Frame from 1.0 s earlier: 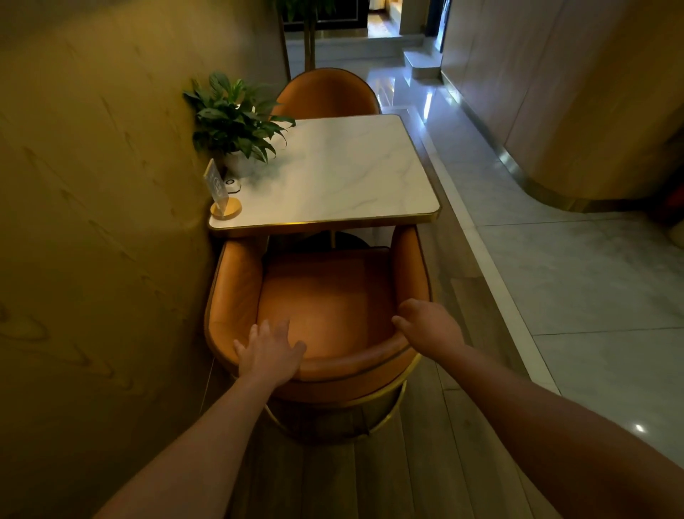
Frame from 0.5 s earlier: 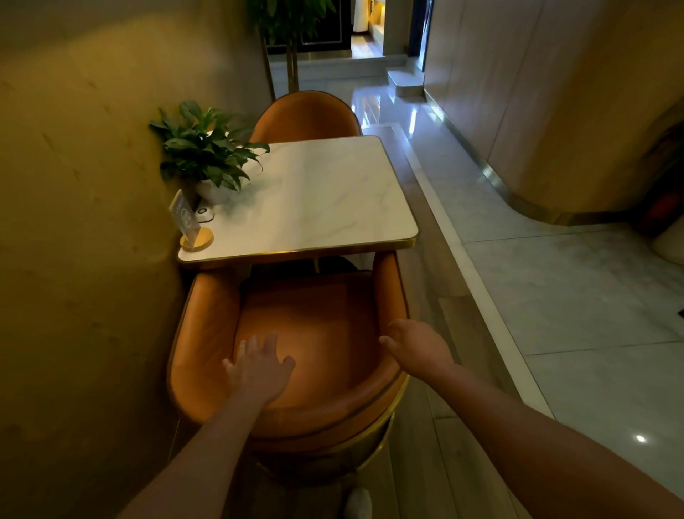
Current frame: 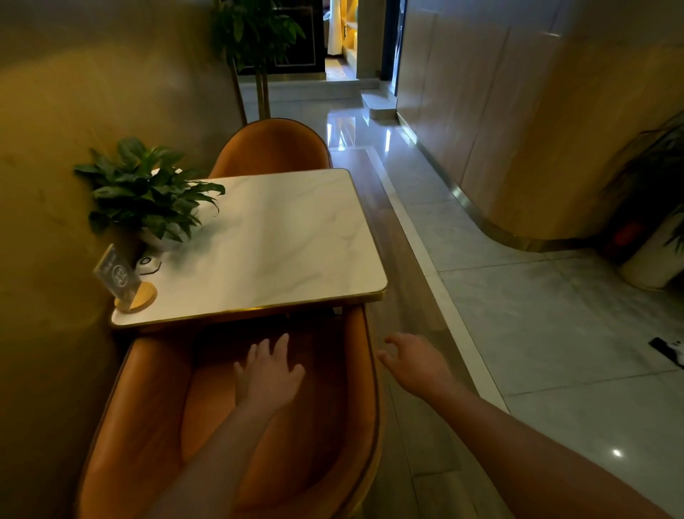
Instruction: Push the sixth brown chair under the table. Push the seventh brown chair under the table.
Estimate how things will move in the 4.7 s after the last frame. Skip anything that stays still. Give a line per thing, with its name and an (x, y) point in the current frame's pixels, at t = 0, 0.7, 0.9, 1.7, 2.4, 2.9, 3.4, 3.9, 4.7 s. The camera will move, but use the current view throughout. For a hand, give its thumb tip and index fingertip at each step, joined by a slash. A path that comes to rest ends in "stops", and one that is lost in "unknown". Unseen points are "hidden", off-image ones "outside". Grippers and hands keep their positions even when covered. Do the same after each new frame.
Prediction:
left hand: (298, 360)/(282, 329) (391, 264)/(367, 248) (388, 238)/(365, 225) (370, 165)/(353, 159) (352, 133)/(337, 131) (330, 122)/(317, 123) (321, 112)/(309, 116) (306, 123)/(297, 129) (294, 130)/(297, 138)
right hand: (378, 347)/(384, 340) (442, 247)/(438, 239) (436, 223)/(432, 218) (396, 148)/(394, 150) (368, 114)/(367, 117) (339, 99)/(337, 103) (319, 95)/(316, 97) (292, 104)/(289, 107) (267, 124)/(266, 129)

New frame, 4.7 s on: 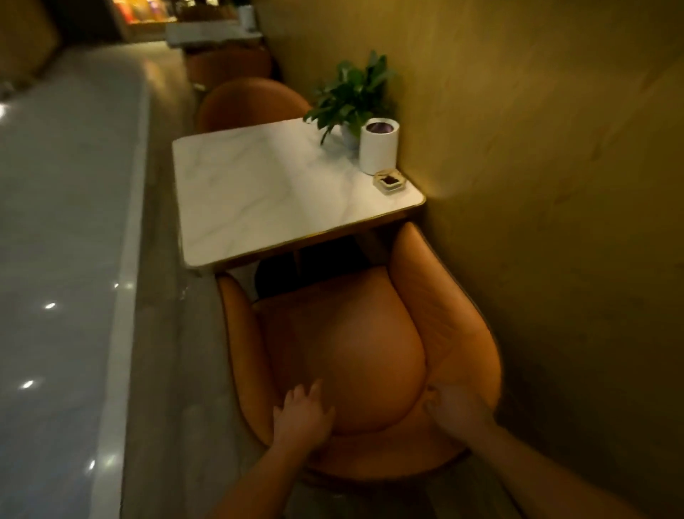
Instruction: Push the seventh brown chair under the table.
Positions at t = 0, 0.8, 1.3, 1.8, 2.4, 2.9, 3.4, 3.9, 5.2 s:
brown leather armchair: (353, 358) (353, 358) (379, 369) (385, 370) stops
left hand: (333, 401)/(317, 376) (355, 428)/(336, 419) (369, 429)/(351, 422) (379, 428)/(361, 424) (378, 427)/(363, 425) (377, 427)/(367, 437) (367, 419)/(360, 425) (369, 422)/(362, 431) (357, 437)/(346, 435)
right hand: (425, 393)/(423, 386) (421, 403)/(429, 416) (436, 398)/(443, 408) (446, 400)/(461, 415) (452, 403)/(471, 415) (452, 401)/(473, 420) (453, 396)/(471, 418) (455, 390)/(475, 412) (449, 393)/(457, 400)

